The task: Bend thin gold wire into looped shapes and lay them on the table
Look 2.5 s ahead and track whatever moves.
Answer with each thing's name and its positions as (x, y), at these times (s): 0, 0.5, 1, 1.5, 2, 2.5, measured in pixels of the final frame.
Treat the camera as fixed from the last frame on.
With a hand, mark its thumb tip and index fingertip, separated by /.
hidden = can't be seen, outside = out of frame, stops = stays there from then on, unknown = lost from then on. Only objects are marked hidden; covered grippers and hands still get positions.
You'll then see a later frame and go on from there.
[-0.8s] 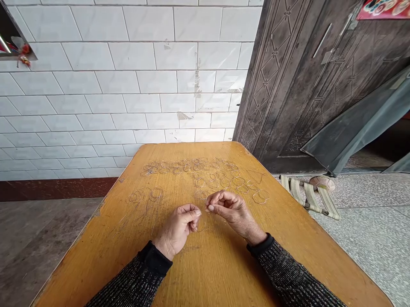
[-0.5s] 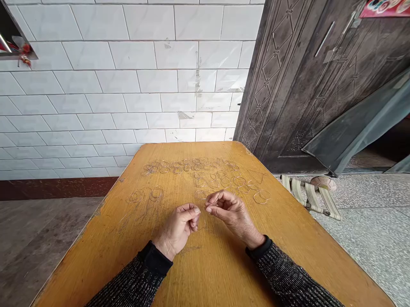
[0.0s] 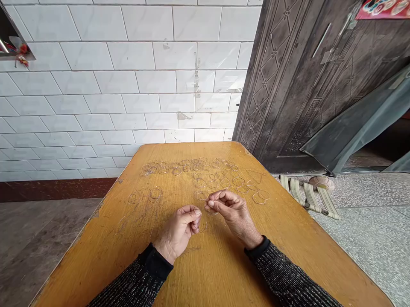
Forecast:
thin gold wire with loops: (204, 211) (209, 208) (212, 207) (212, 207) (212, 207) (200, 205)
left hand: (201, 213)/(195, 221) (202, 213)/(196, 220) (203, 215)/(197, 219) (202, 215)/(195, 220) (200, 213)/(196, 218) (197, 206)/(196, 210)
right hand: (210, 203)/(212, 202) (216, 195)/(218, 198) (224, 190)/(226, 192) (230, 185)/(232, 188) (237, 181)/(236, 188) (209, 206)/(204, 205)

